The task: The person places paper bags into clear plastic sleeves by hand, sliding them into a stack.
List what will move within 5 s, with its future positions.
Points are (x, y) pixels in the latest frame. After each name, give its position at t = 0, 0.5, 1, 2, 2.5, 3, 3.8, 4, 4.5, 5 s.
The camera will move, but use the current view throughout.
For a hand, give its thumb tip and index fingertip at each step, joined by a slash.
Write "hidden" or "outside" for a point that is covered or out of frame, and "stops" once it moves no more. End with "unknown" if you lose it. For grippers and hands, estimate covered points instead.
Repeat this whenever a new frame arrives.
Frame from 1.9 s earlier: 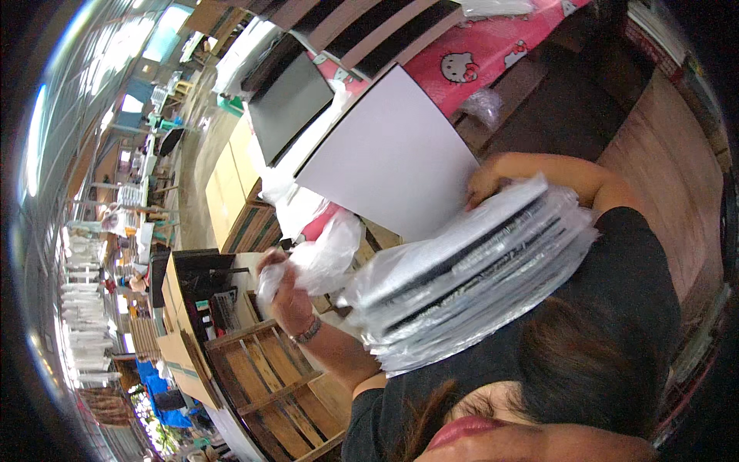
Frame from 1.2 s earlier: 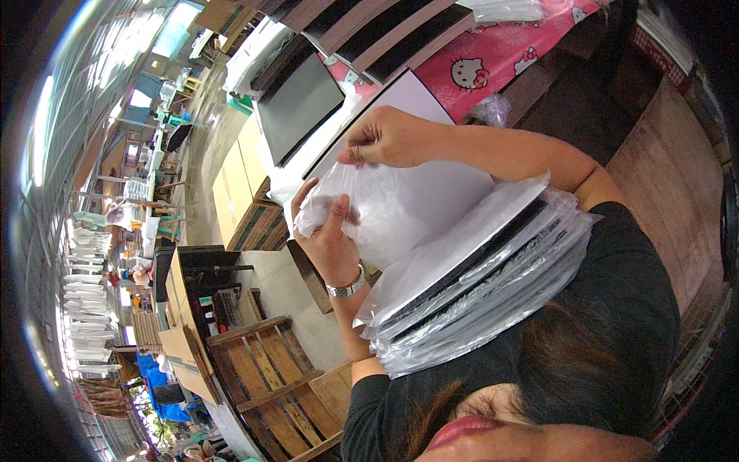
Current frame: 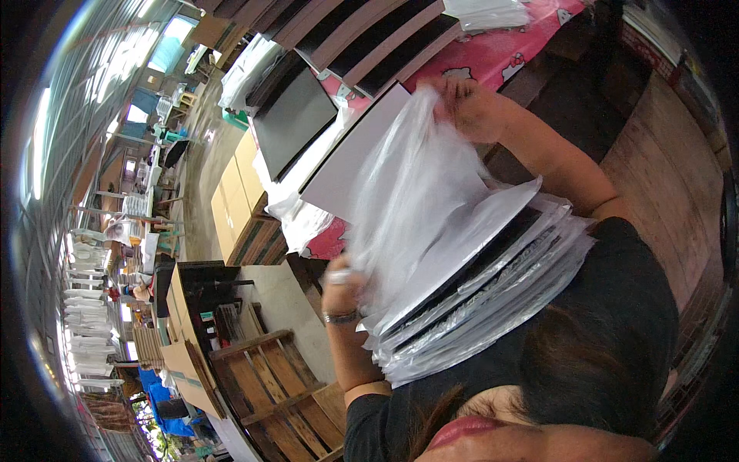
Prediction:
bunch of clear plastic sleeves: (406, 191) (371, 186) (370, 280) (372, 223) (361, 206) (377, 198) (384, 188) (380, 220) (388, 221) (395, 194)
black and white paper bag: (390, 173) (396, 181) (422, 213) (458, 251) stops
left hand: (353, 276)/(361, 264) (314, 214)/(296, 197) (357, 261)/(362, 261) (322, 206)/(312, 190) (332, 181)/(320, 175) (325, 177)/(315, 175) (340, 168)/(332, 167) (316, 197)/(325, 185) (357, 277)/(365, 263) (351, 279)/(357, 263)
right hand: (433, 123)/(414, 118) (422, 107)/(398, 84) (475, 148)/(461, 145) (355, 204)/(352, 192) (343, 178)/(343, 166) (349, 156)/(350, 152) (330, 127)/(342, 130) (383, 200)/(378, 200) (429, 165)/(422, 167) (424, 116)/(409, 111)

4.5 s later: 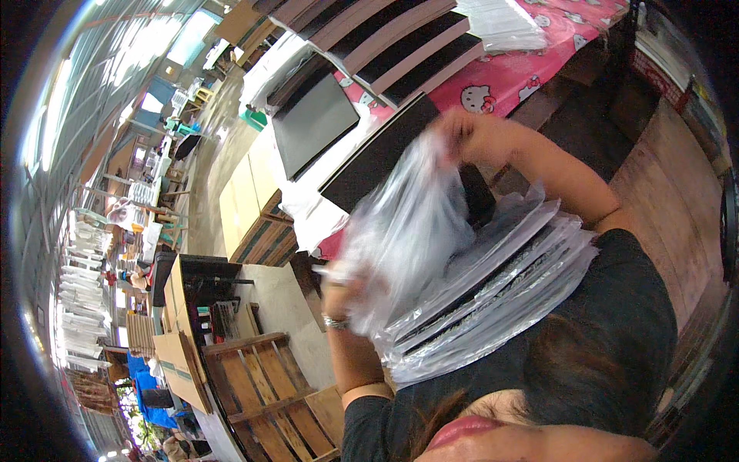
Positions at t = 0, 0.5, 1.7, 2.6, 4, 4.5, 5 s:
bunch of clear plastic sleeves: (404, 225) (412, 202) hidden (395, 218) (405, 229) (384, 239) (403, 192)
black and white paper bag: (387, 162) (387, 162) (417, 217) (485, 251) stops
left hand: (368, 279)/(376, 267) (360, 283)/(366, 268) (370, 284)/(372, 277) (369, 199)/(349, 167) (340, 264)/(341, 248) (350, 293)/(345, 262) (315, 234)/(325, 217)
right hand: (449, 174)/(442, 175) (447, 129)/(432, 123) (493, 201)/(484, 200) (380, 182)/(349, 141) (433, 163)/(432, 173) (443, 174)/(439, 181) (444, 122)/(423, 102)

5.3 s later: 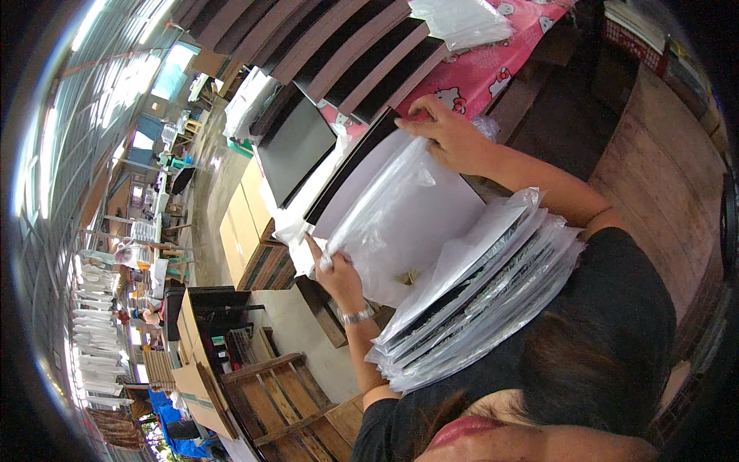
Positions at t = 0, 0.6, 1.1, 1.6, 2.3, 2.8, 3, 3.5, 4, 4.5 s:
bunch of clear plastic sleeves: (387, 214) (376, 233) (366, 252) (370, 240) (372, 232) (375, 238) (365, 269) (402, 223) (392, 217) (385, 234)
black and white paper bag: (398, 208) (436, 245) (453, 269) stops
black and white paper bag: (352, 158) (352, 158) (352, 158) (352, 158) (352, 158) (352, 158) (352, 158) (352, 158) (352, 158) (403, 206)
left hand: (334, 253)/(310, 233) (409, 271)/(408, 270) (342, 250)/(328, 228) (331, 229)/(321, 215) (342, 218)/(332, 224) (344, 228)/(331, 215) (310, 254)/(324, 243) (382, 295)/(379, 282) (334, 269)/(339, 253) (338, 267)/(318, 247)
right hand: (426, 139)/(400, 124) (495, 202)/(490, 203) (367, 231)/(334, 196) (343, 206)/(348, 198) (336, 172)/(340, 168) (343, 191)/(348, 195) (388, 252)/(393, 254) (405, 157)/(393, 160) (420, 133)/(397, 124) (439, 148)/(412, 129)

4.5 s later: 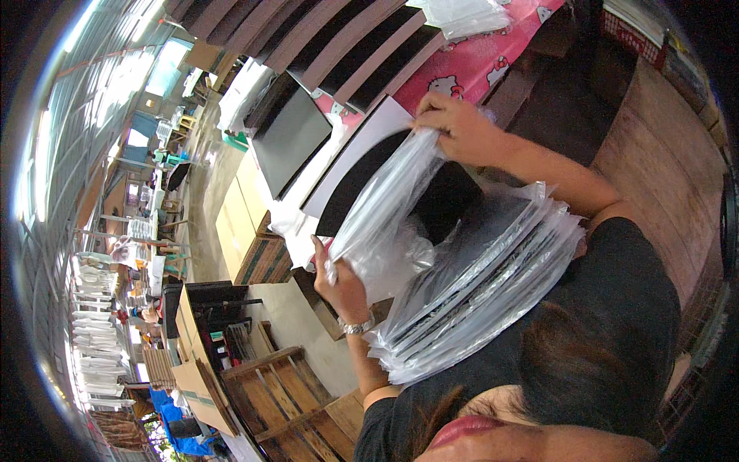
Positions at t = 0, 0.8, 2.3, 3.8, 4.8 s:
bunch of clear plastic sleeves: (381, 225) (378, 287) (395, 236) (375, 264) (373, 246)
black and white paper bag: (398, 196) (422, 224) (449, 262) stops
left hand: (334, 260)/(313, 240) (348, 254)/(351, 251) (381, 221)/(370, 212) (331, 250)/(345, 239) (325, 289)/(337, 275)
right hand: (434, 137)/(406, 118) (489, 180)/(476, 177) (358, 177)/(362, 182) (369, 233)/(377, 241) (426, 191)/(424, 194)

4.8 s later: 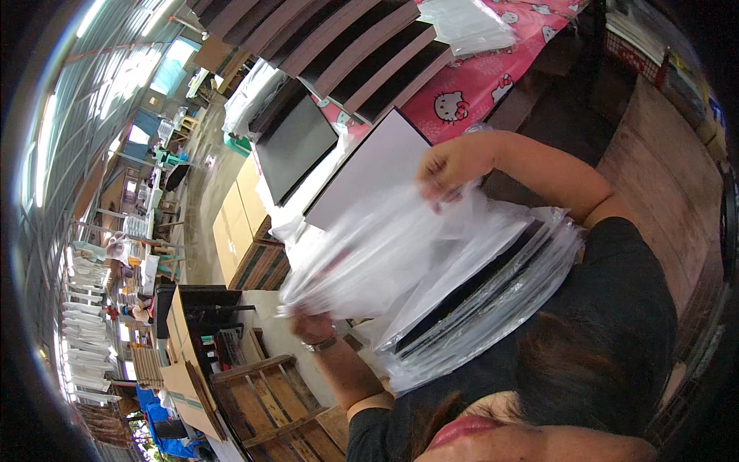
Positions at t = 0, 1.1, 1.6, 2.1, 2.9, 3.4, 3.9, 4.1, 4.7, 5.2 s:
bunch of clear plastic sleeves: (375, 254) (376, 300) (379, 290) (357, 256) (375, 238) (382, 244) (394, 233) (371, 289) (400, 243) (381, 223)
black and white paper bag: (379, 179) (428, 236) (471, 266) stops
black and white paper bag: hidden (379, 184) (379, 184) (379, 184) (379, 184) (379, 184) (379, 184) (379, 184) (379, 184) (365, 214)
left hand: (325, 295)/(338, 282) (365, 287)/(370, 287) (388, 280)/(385, 268) (326, 229)/(321, 208) (349, 216)/(335, 210) (354, 226)/(348, 220) (340, 283)/(347, 274) (316, 314)/(328, 300) (360, 293)/(364, 267) (342, 240)/(323, 226)
right hand: (430, 202)/(428, 205) (474, 186)/(465, 184) (452, 192)/(450, 188) (349, 229)/(334, 210) (343, 183)/(350, 188) (346, 190)/(350, 196) (410, 158)/(405, 161) (423, 223)/(429, 218) (444, 150)/(422, 136) (438, 136)/(412, 107)

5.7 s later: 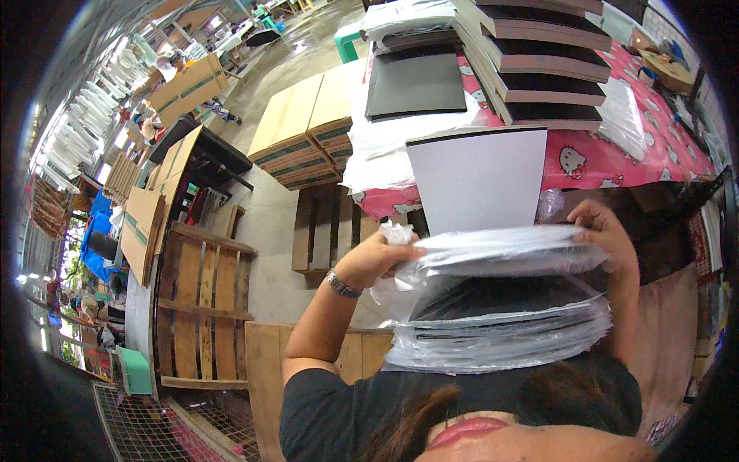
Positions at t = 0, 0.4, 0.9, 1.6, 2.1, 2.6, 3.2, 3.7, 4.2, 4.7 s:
bunch of clear plastic sleeves: (398, 271) (423, 255) (428, 211) (437, 210) (458, 223) (442, 238) (507, 223) (466, 176) (481, 222) hidden
black and white paper bag: (497, 251) (498, 268) (499, 279) (499, 279) (499, 279) (499, 279) (499, 279) (499, 279) (499, 279) hidden
black and white paper bag: (479, 182) (479, 182) (479, 182) (479, 182) (479, 182) (479, 182) (479, 182) (480, 203) (495, 243) (455, 266)
left hand: (419, 252)/(416, 248) (422, 268)/(422, 263) (441, 192)/(443, 171) (441, 185)/(432, 155) (445, 184)/(446, 184) (379, 230)/(399, 228) (418, 263)/(420, 256) (395, 169)/(388, 149) (385, 220)/(386, 212) (412, 277)/(412, 277)
right hand: (574, 240)/(569, 221) (534, 262)/(532, 252) (487, 235)/(467, 195) (471, 177)/(470, 174) (472, 197)/(466, 196) (521, 225)/(513, 220) (561, 176)/(548, 161) (535, 158)/(533, 122) (569, 214)/(559, 201) (529, 257)/(526, 247)

